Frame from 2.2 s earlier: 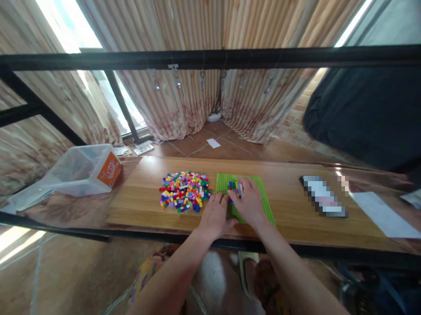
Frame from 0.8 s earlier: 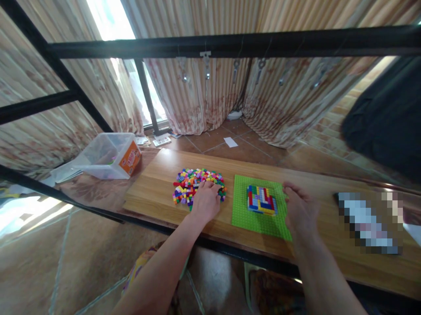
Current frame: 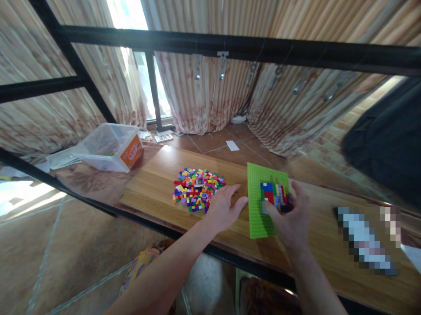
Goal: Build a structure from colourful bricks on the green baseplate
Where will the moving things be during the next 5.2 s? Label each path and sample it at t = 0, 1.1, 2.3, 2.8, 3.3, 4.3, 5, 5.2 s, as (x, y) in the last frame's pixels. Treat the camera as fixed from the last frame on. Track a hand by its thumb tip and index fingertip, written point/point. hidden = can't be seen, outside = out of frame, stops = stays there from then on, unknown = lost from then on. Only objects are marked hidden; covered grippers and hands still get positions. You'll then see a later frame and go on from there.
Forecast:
green baseplate with colourful brick structure: (268, 200) (268, 189) (265, 215) (266, 218) (267, 220) (258, 216) stops
left hand: (245, 200)/(243, 188) (252, 211)/(250, 209) (247, 210)/(239, 195) (246, 209)/(243, 198) (244, 208)/(239, 195) (250, 212)/(248, 199) (245, 209)/(247, 198) (245, 210)/(247, 198)
right hand: (265, 201)/(291, 182) (280, 203)/(289, 190) (285, 207)/(286, 210) (286, 211)/(288, 216) (281, 210)/(287, 212) (271, 207)/(265, 205) (270, 212)/(264, 204) (270, 213)/(265, 205)

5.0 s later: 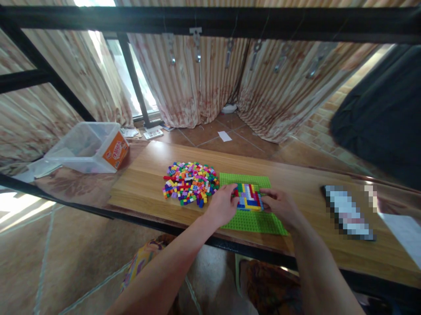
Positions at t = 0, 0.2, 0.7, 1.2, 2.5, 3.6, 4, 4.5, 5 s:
left hand: (237, 198)/(238, 186) (236, 198)/(238, 186) (241, 201)/(238, 186) (246, 209)/(240, 187) (246, 209)/(241, 187) (249, 211)/(245, 194) (249, 210)/(244, 194) (248, 210)/(244, 194) (249, 210)/(245, 199)
right hand: (261, 198)/(256, 191) (261, 198)/(256, 191) (251, 196)/(255, 187) (249, 190)/(256, 180) (245, 190)/(245, 184) (259, 194)/(254, 182) stops

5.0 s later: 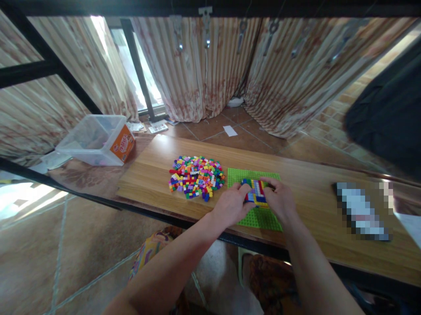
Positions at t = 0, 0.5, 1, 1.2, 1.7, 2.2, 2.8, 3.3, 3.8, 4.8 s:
left hand: (255, 205)/(251, 194) (254, 205)/(251, 194) (252, 202)/(251, 190) (230, 182)/(228, 179) (216, 180)/(213, 176) (209, 179)/(208, 176) (210, 180)/(211, 180) (214, 179)/(214, 176) (217, 178)/(220, 178) (218, 178)/(220, 180)
right hand: (266, 189)/(258, 179) (267, 189)/(257, 179) (259, 184)/(258, 180) stops

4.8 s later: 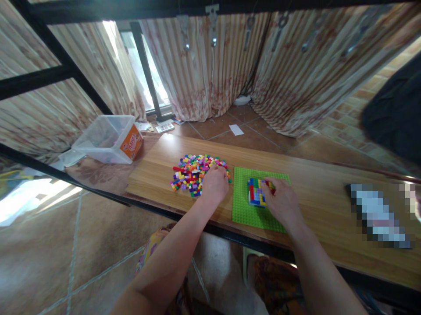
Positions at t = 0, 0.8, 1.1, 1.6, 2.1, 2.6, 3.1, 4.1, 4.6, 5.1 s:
small black brick: hidden (243, 181) (253, 180) (254, 179) stops
left hand: (223, 176)/(226, 179) (243, 180)/(244, 181) (247, 182)/(252, 179) (247, 179)/(253, 174) (250, 175)/(254, 174) (251, 174)/(255, 177) (250, 175)/(254, 182) (257, 180)/(260, 180) (240, 173)/(242, 170) (191, 175)/(197, 172)
right hand: (263, 183)/(262, 180) (265, 182)/(262, 177) (257, 184)/(251, 178) (260, 181)/(255, 180) (258, 180)/(253, 178) (257, 179)/(251, 178) (257, 180)/(250, 179) (265, 182)/(262, 184) (270, 181)/(269, 186) (270, 182)/(269, 185)

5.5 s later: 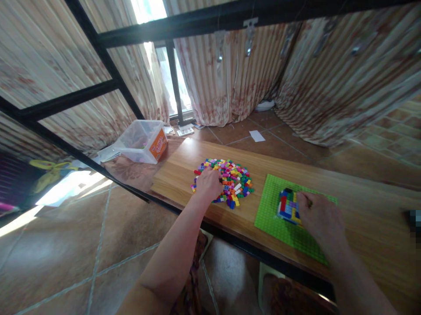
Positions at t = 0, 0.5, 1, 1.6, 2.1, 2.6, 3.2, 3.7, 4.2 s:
small black brick: hidden (237, 175) (276, 188) (282, 188) (279, 190) (281, 190) stops
left hand: (217, 182)/(221, 180) (237, 178)/(241, 178) (277, 190)/(278, 196) (280, 186)/(280, 199) (273, 186)/(277, 186) (276, 189)/(283, 189) stops
right hand: (299, 195)/(297, 199) (297, 194)/(292, 196) (293, 191)/(287, 189) (287, 190)/(283, 189) (288, 193)/(284, 192) stops

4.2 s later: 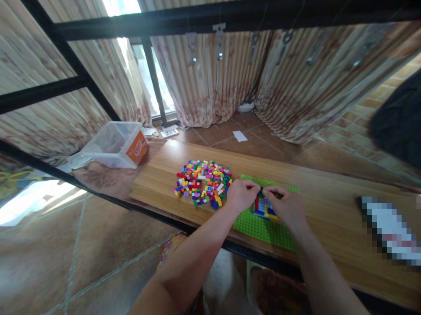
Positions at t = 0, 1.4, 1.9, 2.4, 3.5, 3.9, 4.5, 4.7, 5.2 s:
red brick: hidden hidden hidden hidden hidden hidden (214, 174) (228, 175) (239, 178)
left hand: (258, 187)/(261, 190) (259, 191)/(262, 189) (259, 190)/(259, 188) (259, 191)/(258, 189) (192, 187)/(198, 180) (199, 185)/(201, 182) (214, 175)/(213, 170) (227, 178)/(226, 171) (243, 180)/(239, 179)
right hand: (265, 190)/(263, 192) (270, 188)/(263, 190) (269, 189)/(263, 190) (269, 189)/(263, 190) (267, 191)/(263, 191) (267, 191)/(263, 191) (270, 187)/(266, 186) (261, 185)/(256, 184) (240, 185)/(237, 182)

